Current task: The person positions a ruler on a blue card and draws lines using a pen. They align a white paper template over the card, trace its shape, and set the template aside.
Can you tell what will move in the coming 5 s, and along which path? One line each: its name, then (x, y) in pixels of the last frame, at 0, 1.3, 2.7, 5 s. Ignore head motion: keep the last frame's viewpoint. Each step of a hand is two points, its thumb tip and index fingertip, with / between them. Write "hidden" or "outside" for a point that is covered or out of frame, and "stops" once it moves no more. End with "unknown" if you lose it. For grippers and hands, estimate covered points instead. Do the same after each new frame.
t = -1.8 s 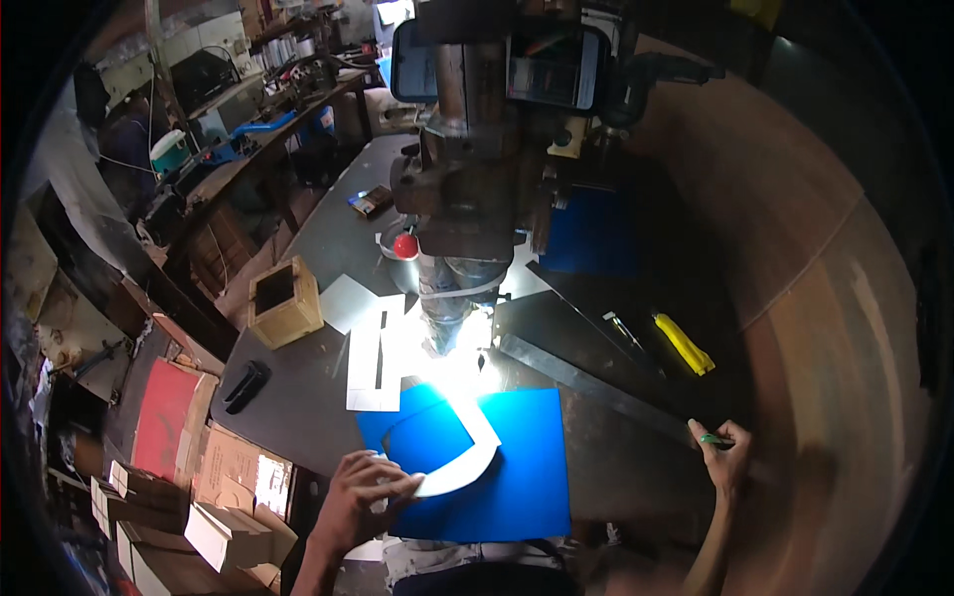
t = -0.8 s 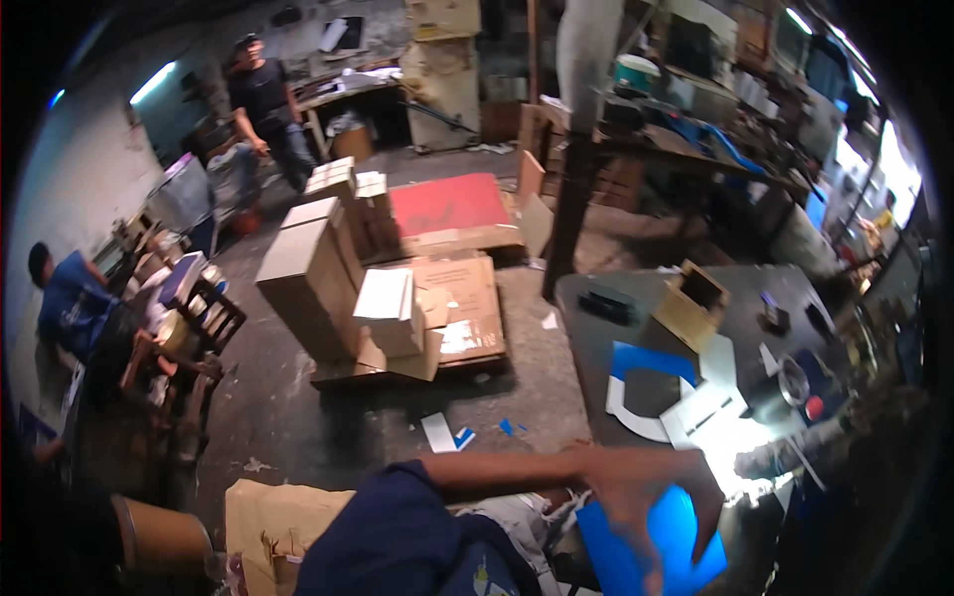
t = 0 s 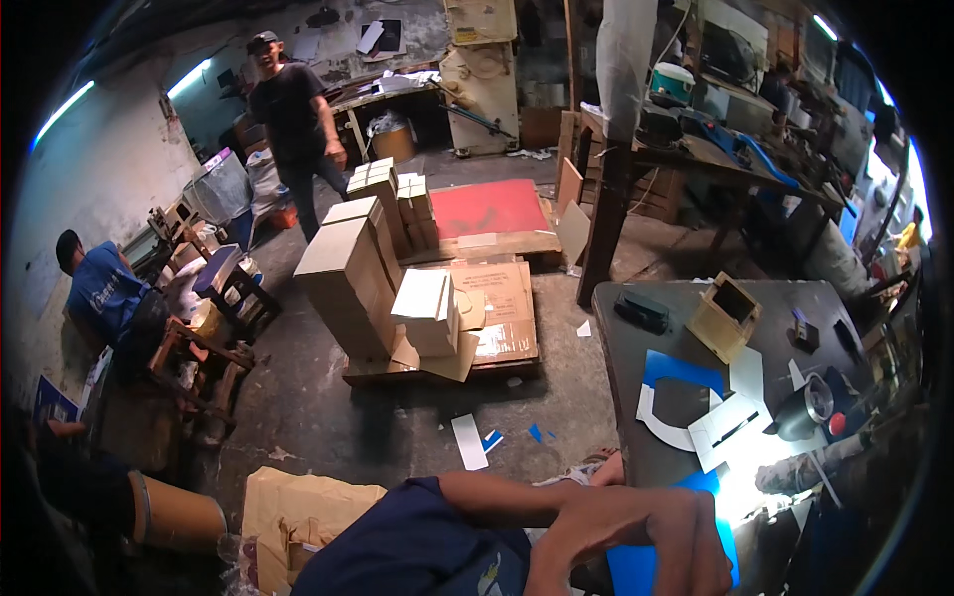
left hand: outside (919, 347)/(909, 323) (885, 325)/(878, 329) (769, 431)/(748, 446)
right hand: (754, 595)/outside (754, 594)/outside (757, 592)/outside outside

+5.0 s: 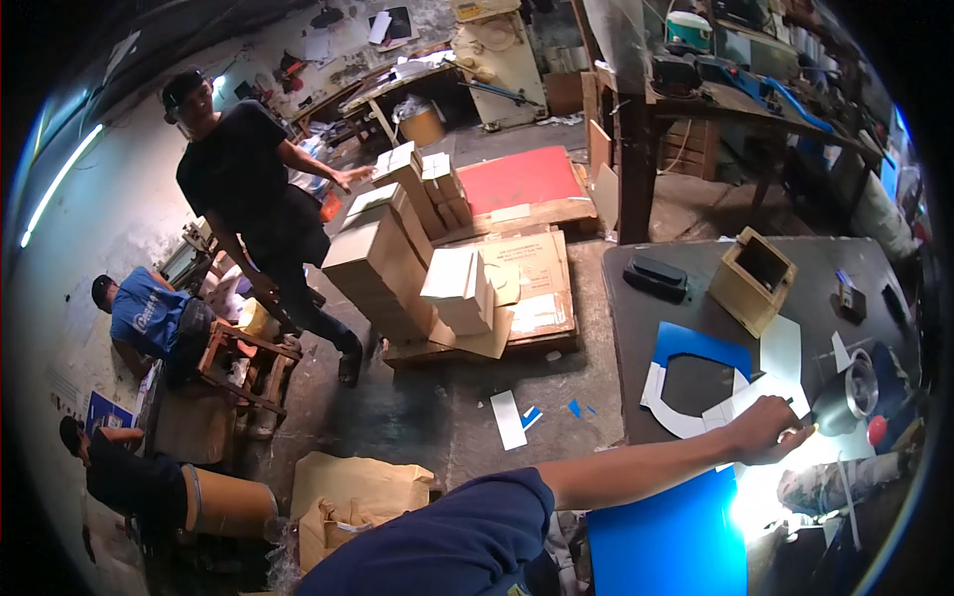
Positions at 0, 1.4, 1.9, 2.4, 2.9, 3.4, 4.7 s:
left hand: (804, 426)/(780, 441) (801, 432)/(783, 435) (804, 423)/(791, 425) stops

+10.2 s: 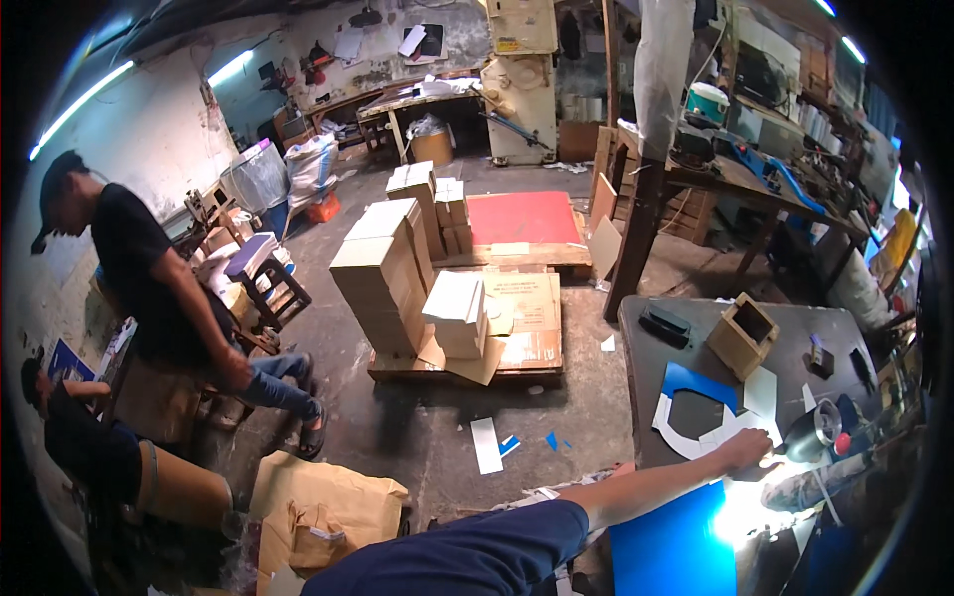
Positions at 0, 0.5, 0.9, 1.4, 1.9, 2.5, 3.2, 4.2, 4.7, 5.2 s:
green and white pen: hidden hidden hidden hidden hidden hidden hidden (536, 576) (506, 539) outside

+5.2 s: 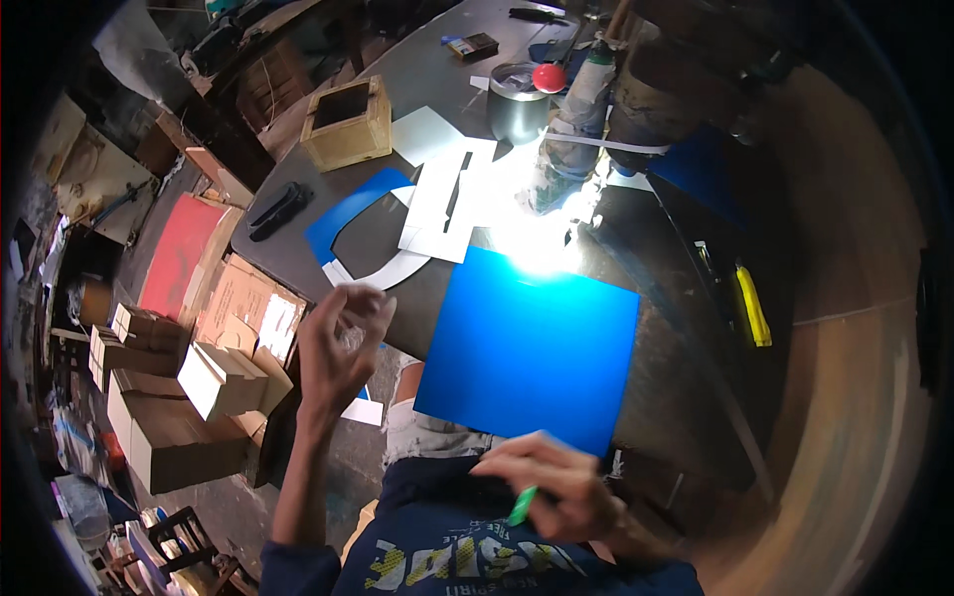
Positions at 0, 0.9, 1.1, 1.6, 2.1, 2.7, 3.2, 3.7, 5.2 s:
steel ruler: (707, 358) (729, 336) (671, 344) (629, 382) (615, 373) (609, 372) (625, 374) (603, 375) (602, 372)
green and white pen: (525, 502) (736, 435) (760, 422) (718, 401) (702, 430) (703, 431) (721, 385) (678, 342) (683, 361)
left hand: (386, 317)/(380, 304) (450, 395)/(478, 277) (468, 406)/(481, 285) (525, 377)/(551, 353) (520, 382)/(549, 362) (519, 391)/(548, 366) (508, 385)/(537, 363) stops
right hand: (523, 482)/(498, 459) (770, 405)/(771, 428) (746, 391)/(756, 413) (680, 392)/(712, 398) (660, 411)/(679, 387) (666, 410)/(682, 387) (778, 371)/(737, 365) (620, 365)/(630, 351) (614, 376)/(631, 361)

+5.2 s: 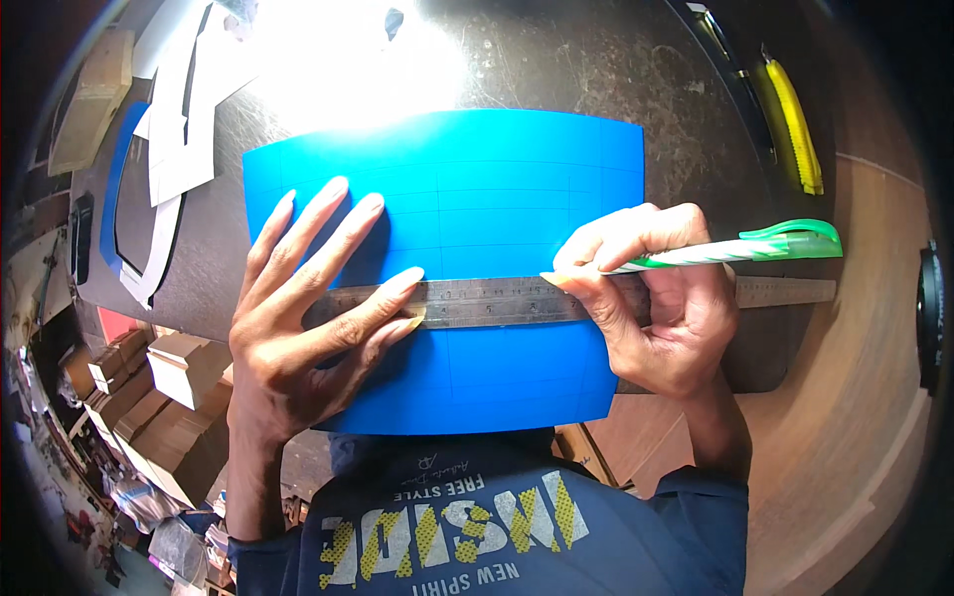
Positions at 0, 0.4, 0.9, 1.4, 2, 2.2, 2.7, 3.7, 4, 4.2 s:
steel ruler: (534, 299) (533, 301) (533, 300) (533, 300) (575, 294) (581, 294) (560, 295) (508, 300) stops
green and white pen: (715, 252) (714, 246) (712, 241) (710, 239) (762, 241) (836, 291) (734, 337) (696, 374) stops
left hand: (395, 321)/(416, 282) (391, 320)/(416, 281) (392, 319)/(417, 279) (391, 320)/(417, 279) (394, 314)/(414, 278) (397, 315)/(417, 281) (382, 316)/(401, 279) (332, 332)/(334, 288) stops
right hand: (572, 275)/(602, 251) (570, 271)/(601, 247) (571, 272)/(599, 246) (570, 267)/(605, 240) (703, 258)/(705, 245) (800, 275)/(765, 248) (690, 307)/(713, 267) (646, 316)/(670, 273) stops

